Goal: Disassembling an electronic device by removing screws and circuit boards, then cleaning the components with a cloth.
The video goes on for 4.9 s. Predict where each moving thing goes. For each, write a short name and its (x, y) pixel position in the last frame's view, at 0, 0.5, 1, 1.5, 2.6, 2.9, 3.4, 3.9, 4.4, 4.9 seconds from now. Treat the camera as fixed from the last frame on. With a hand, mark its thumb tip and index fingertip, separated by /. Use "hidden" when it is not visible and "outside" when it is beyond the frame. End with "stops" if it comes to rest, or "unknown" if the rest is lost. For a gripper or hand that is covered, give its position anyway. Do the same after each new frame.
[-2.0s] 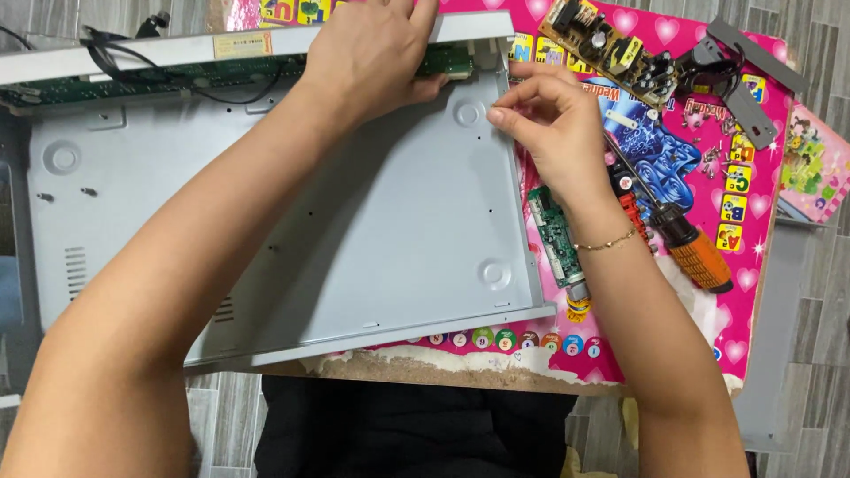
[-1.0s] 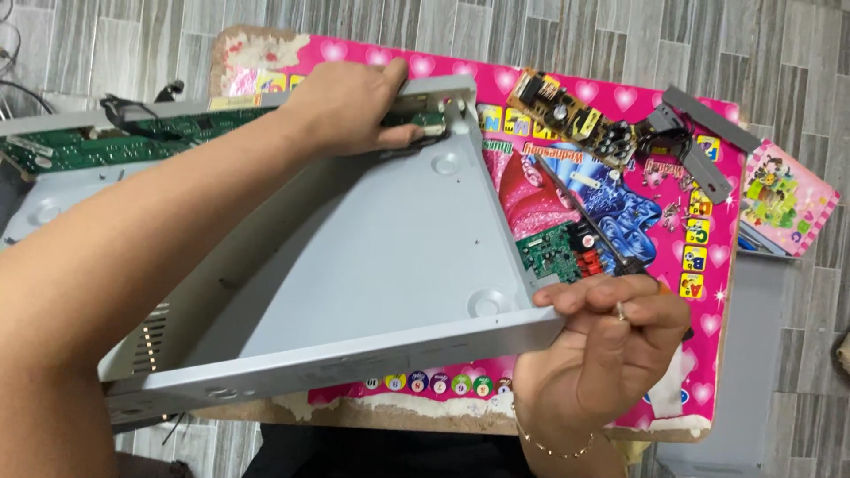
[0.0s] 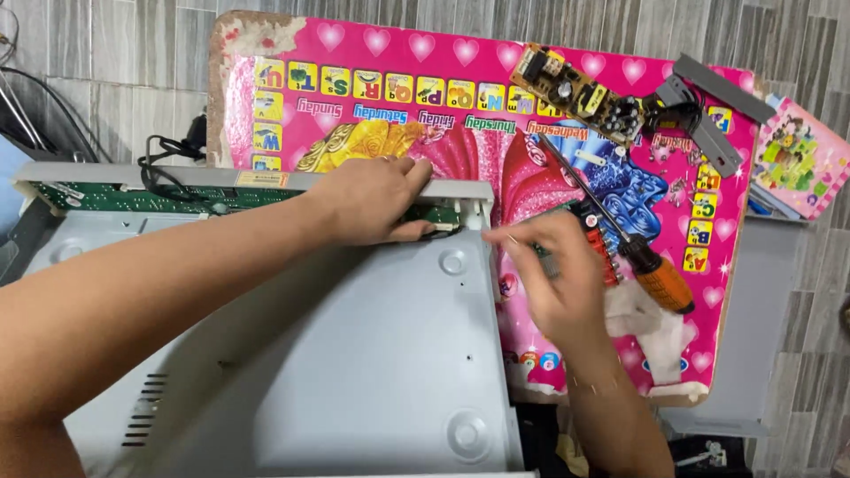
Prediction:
grey metal device chassis: (259, 339) (256, 336) (258, 338) (262, 340) (263, 281) (260, 282) (249, 273) stops
white plastic strip with holes: (442, 227) (435, 232) (434, 227) (434, 227) (427, 223) (425, 222) (415, 218) (407, 235) (479, 219) (553, 202)
small silver screw: (502, 314) (454, 228) (454, 220) hidden hidden hidden (557, 344) (553, 354) (608, 324) (628, 308)
left hand: (423, 231)/(409, 183) (413, 234)/(405, 188) (413, 229)/(444, 168) (412, 230)/(446, 174) (417, 198)/(455, 161) (419, 197)/(449, 155) (392, 221)/(387, 203) (378, 240)/(369, 235) (505, 242)/(503, 239) (542, 241)/(543, 229)
right hand: (509, 255)/(514, 247) (458, 229)/(463, 223) (455, 216)/(461, 213) (460, 214)/(466, 214) (460, 205)/(465, 202) (463, 220)/(465, 216) (542, 367)/(549, 361) (552, 362)/(558, 357) (603, 330)/(614, 330) (624, 314)/(636, 311)

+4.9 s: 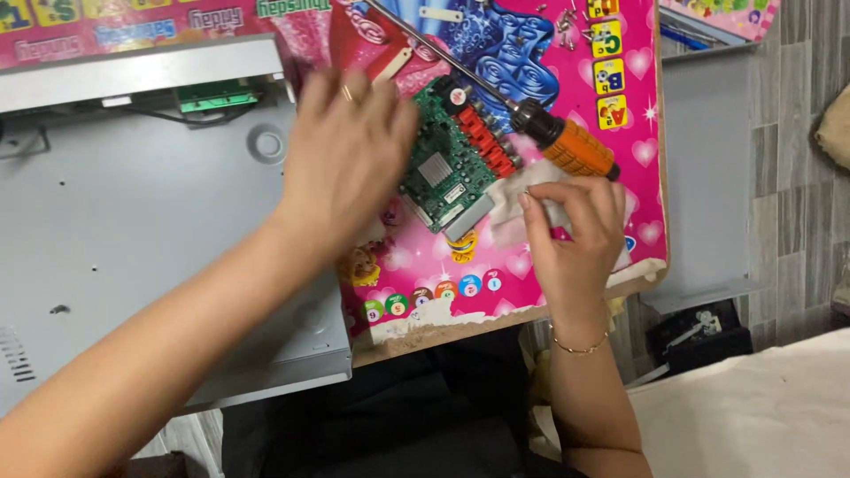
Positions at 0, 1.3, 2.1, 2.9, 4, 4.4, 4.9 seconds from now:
white plastic strip with holes: (390, 69) (413, 63) stops
small grey rectangular bracket: (467, 219) (236, 123) (249, 107) (302, 141) (472, 140) stops
small silver screw: (527, 191) (525, 186) (525, 188) (526, 189) (530, 197) (501, 257) (461, 341)
left hand: (398, 129)/(395, 113) (190, 137)/(192, 130) (184, 122)/(179, 119) (242, 155)/(235, 145) (413, 148)/(394, 155) (116, 81)/(81, 14) (165, 89)/(109, 44)
right hand: (526, 200)/(535, 192) (526, 189)/(534, 187) (523, 192)/(533, 188) (527, 194)/(536, 190) (528, 199)/(535, 202) (507, 240)/(514, 238) (301, 387)/(303, 392)

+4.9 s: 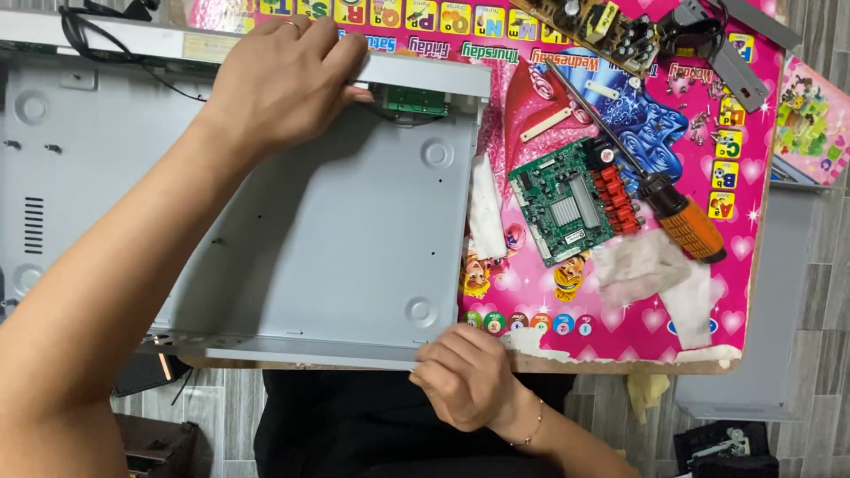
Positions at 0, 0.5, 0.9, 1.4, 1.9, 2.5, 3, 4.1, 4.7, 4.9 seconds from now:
grey metal device chassis: (232, 193) (253, 288) (272, 325) (267, 323) (266, 323) (269, 327) (269, 324) (260, 316) (260, 301) (262, 299)
small silver screw: (565, 354) (517, 430) (542, 439) (506, 305) (469, 165) (469, 166) (467, 166) hidden (644, 197) (642, 198)
left hand: (368, 85)/(343, 41) (398, 143)/(370, 117) (436, 173)/(413, 156) (434, 177)/(417, 151) (428, 176)/(424, 146) (424, 184)/(423, 147) (423, 186)/(420, 143) (424, 185)/(419, 148) stops
right hand: (413, 363)/(427, 365) (517, 432)/(528, 444) (548, 442)/(557, 421) (560, 205)/(561, 207) (490, 186)/(496, 191) (494, 183)/(496, 192) (494, 180)/(497, 189) (588, 171)/(594, 176) (641, 202)/(646, 203) (639, 206)/(643, 202)

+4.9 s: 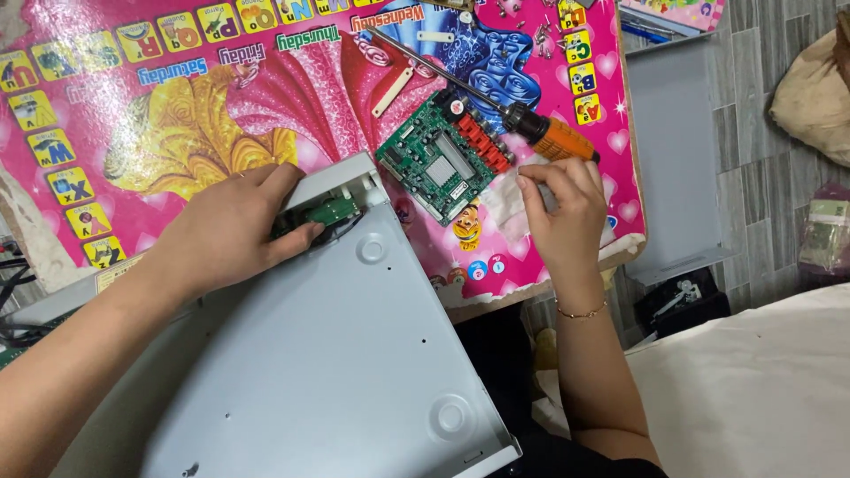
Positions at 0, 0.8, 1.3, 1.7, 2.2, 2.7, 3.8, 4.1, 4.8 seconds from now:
grey metal device chassis: (212, 392) (208, 395) (206, 396) (206, 403) (202, 418) (203, 429) (205, 424) (211, 424) (212, 424)
small grey rectangular bracket: (454, 157) (454, 157) (454, 157) (454, 157) (450, 157) (384, 245) (296, 256) (281, 254) (296, 255)
right hand: (518, 178)/(520, 174) (554, 136)/(559, 136) (564, 31)/(564, 25) (503, 102)/(502, 89) (451, 174)/(463, 165) (391, 243)/(387, 237) (293, 249)/(295, 249) (282, 251)/(286, 249) (322, 239)/(314, 234)

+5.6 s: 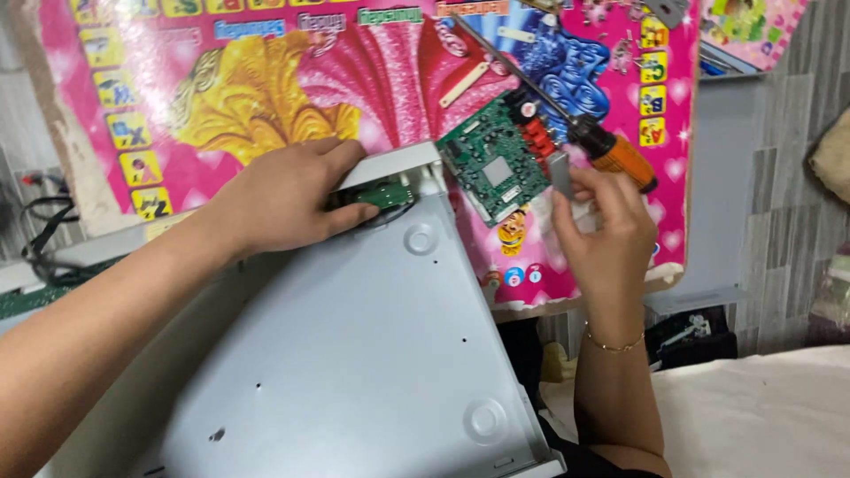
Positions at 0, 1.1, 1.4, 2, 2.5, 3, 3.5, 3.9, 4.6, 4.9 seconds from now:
white plastic strip with holes: (465, 82) (465, 82) (457, 77) (417, 198) (377, 206) (382, 208) (377, 208) (384, 207) stops
small grey rectangular bracket: (560, 175) hidden hidden (562, 85) stops
left hand: (362, 211)/(351, 176) (360, 206)/(347, 170) (360, 206)/(348, 171) (350, 206)/(350, 174) (343, 215)/(342, 177) (344, 210)/(337, 178) (341, 206)/(346, 170) (347, 213)/(346, 172) (354, 221)/(344, 170) (352, 221)/(344, 170)
right hand: (560, 197)/(573, 174) (502, 71)/(495, 56) (475, 58)/(481, 55) (442, 208)/(447, 206) (403, 212)/(399, 212) (404, 204)/(407, 201) (389, 201)/(394, 204) (392, 201)/(400, 207) (399, 201)/(404, 199) (393, 204)/(405, 199)

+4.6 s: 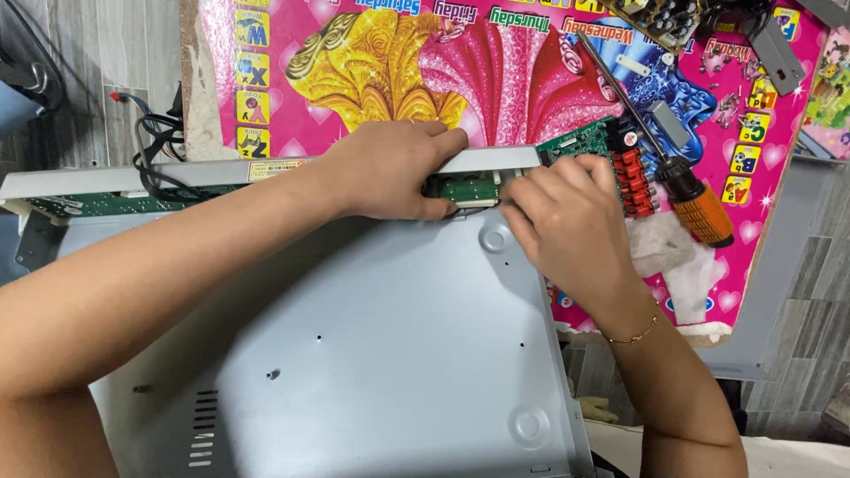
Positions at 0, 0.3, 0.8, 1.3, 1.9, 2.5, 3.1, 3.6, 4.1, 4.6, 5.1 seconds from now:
grey metal device chassis: (295, 335) (297, 335) (298, 330) (297, 332) (297, 330) (305, 325) (306, 326) (309, 322) (311, 324) (315, 321) (316, 316)
left hand: (445, 209)/(446, 158) (443, 209)/(446, 158) (446, 207)/(448, 149) (444, 208)/(445, 154) (445, 207)/(446, 151) (452, 213)/(445, 159) (458, 208)/(444, 158) (455, 209)/(442, 162) (462, 203)/(446, 159) stops
right hand: (500, 200)/(508, 200) (494, 201)/(509, 199) (496, 195)/(514, 197) (508, 184)/(509, 193) (503, 204)/(503, 196) (497, 202)/(514, 200) (501, 201)/(522, 203) (542, 203)/(549, 191) (790, 148)/(809, 127) (782, 156)/(794, 139) (831, 160)/outside

